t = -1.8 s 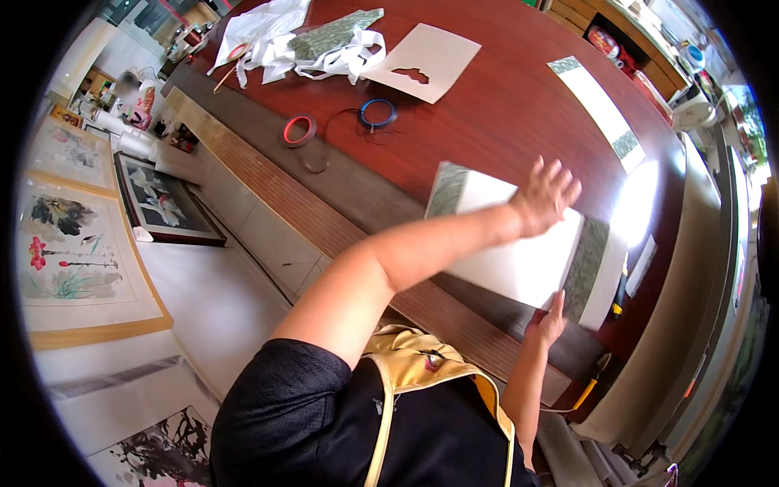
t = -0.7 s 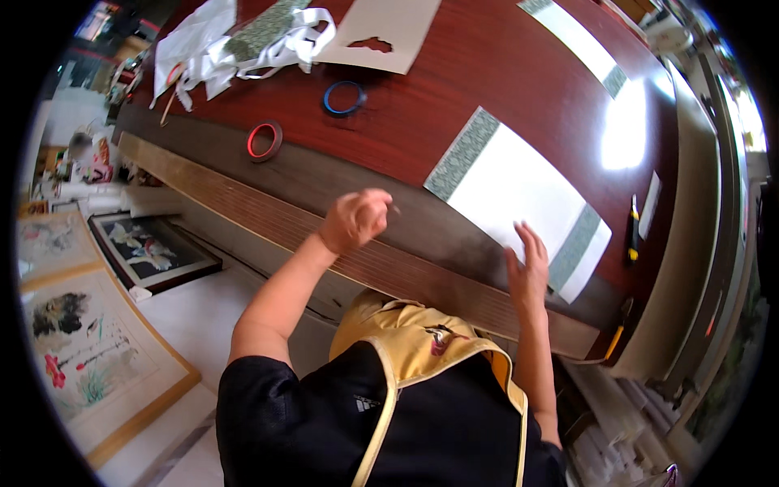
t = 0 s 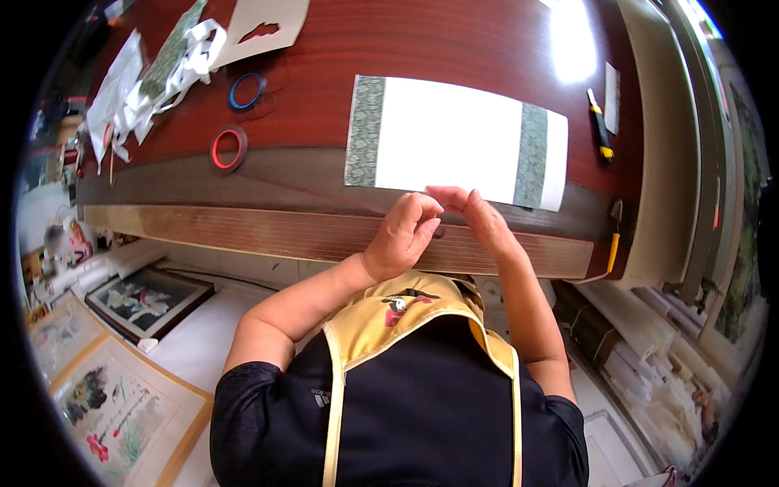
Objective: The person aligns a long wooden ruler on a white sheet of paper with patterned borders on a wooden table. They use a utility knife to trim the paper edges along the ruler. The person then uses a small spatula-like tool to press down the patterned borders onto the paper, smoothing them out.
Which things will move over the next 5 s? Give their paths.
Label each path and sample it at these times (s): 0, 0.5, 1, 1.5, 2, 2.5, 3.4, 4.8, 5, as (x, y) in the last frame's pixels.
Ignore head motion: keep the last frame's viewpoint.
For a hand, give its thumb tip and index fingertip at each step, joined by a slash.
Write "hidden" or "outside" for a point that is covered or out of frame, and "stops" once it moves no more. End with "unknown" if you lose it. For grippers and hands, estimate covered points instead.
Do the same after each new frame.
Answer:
small spatula-like iron with yellow handle: (615, 236) (615, 236) (615, 233) (611, 233) (579, 217) (560, 213) (573, 240) (566, 246) (562, 246)
thin brown edging strip: (438, 230) (496, 237) (448, 195) (448, 203) (516, 226) (449, 205) (437, 212) stops
left hand: (434, 222)/(436, 213) (500, 238)/(503, 218) (520, 214)/(516, 214) (522, 212)/(515, 212) (523, 191)/(524, 199) (522, 226)/(516, 228) (509, 204)/(504, 205) stops
right hand: (469, 191)/(433, 191) (496, 241)/(502, 237) (600, 239)/(617, 235) (604, 235)/(609, 241) (558, 229)/(554, 231) (528, 236)/(542, 234) (562, 252)/(562, 259) (560, 261)/(567, 258) (560, 258)/(567, 254)

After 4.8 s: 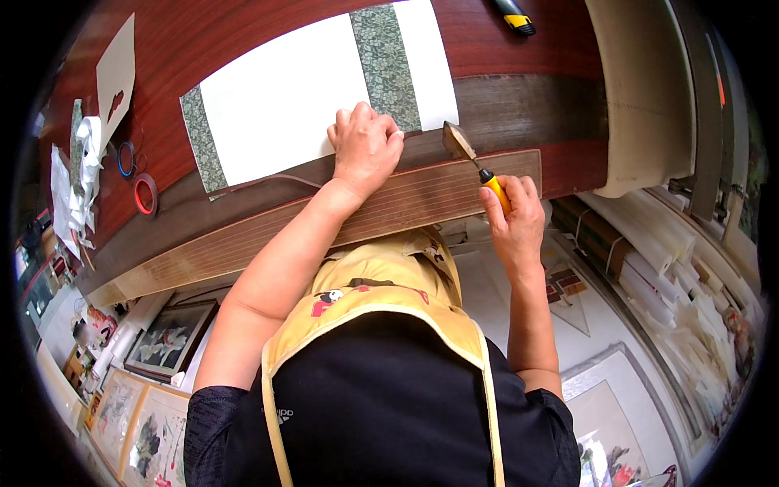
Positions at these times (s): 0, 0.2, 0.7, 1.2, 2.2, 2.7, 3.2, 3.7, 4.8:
small spatula-like iron with yellow handle: (480, 169) (469, 172) (454, 161) (457, 162) (462, 163) (463, 164) (458, 162) (423, 160) (430, 160)
thin brown edging strip: (310, 184) (311, 183) (307, 184) (347, 151) (339, 153) (336, 154) (341, 156) (339, 154) (301, 167)
left hand: (398, 136)/(391, 139) (397, 136)/(392, 140) (386, 139)/(386, 136) (321, 164)/(318, 159) (317, 161)/(311, 166) (315, 162)/(306, 165) (315, 166)/(308, 171) (316, 166)/(308, 169) (273, 181)/(265, 186)
right hand: (484, 189)/(495, 183) (480, 187)/(489, 179) (468, 174)/(478, 177) (471, 175)/(481, 177) (474, 178)/(483, 176) (475, 177)/(484, 176) (473, 175)/(481, 173) (442, 172)/(450, 168) (447, 171)/(455, 167)

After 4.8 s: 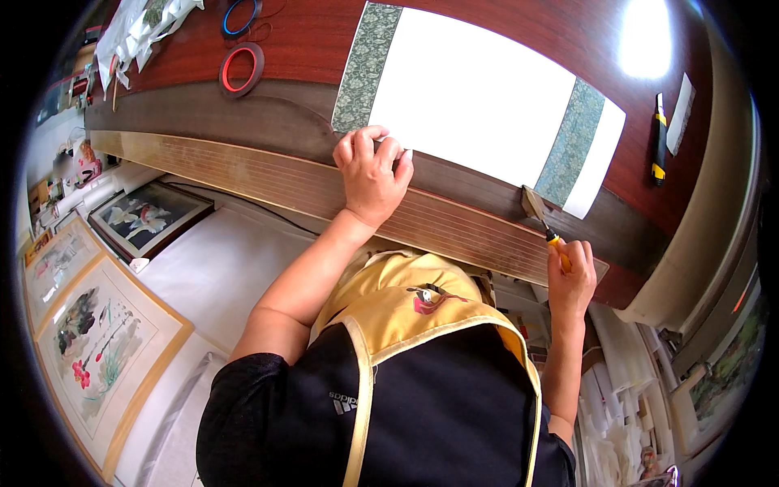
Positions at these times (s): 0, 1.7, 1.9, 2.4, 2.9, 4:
small spatula-like iron with yellow handle: (548, 230) (465, 185) (465, 185) (421, 168) (388, 158) (368, 170)
thin brown edging strip: (444, 162) (398, 145) (397, 145) (372, 139) (394, 145) (377, 142)
left hand: (406, 154)/(398, 155) (343, 137)/(335, 139) (343, 137)/(335, 139) (343, 137)/(334, 139) (324, 134)/(313, 133) (315, 145)/(313, 148)
right hand: (554, 247)/(562, 249) (481, 202)/(489, 199) (480, 202)/(488, 199) (439, 184)/(446, 182) (405, 173)/(413, 173) (375, 200)/(379, 195)

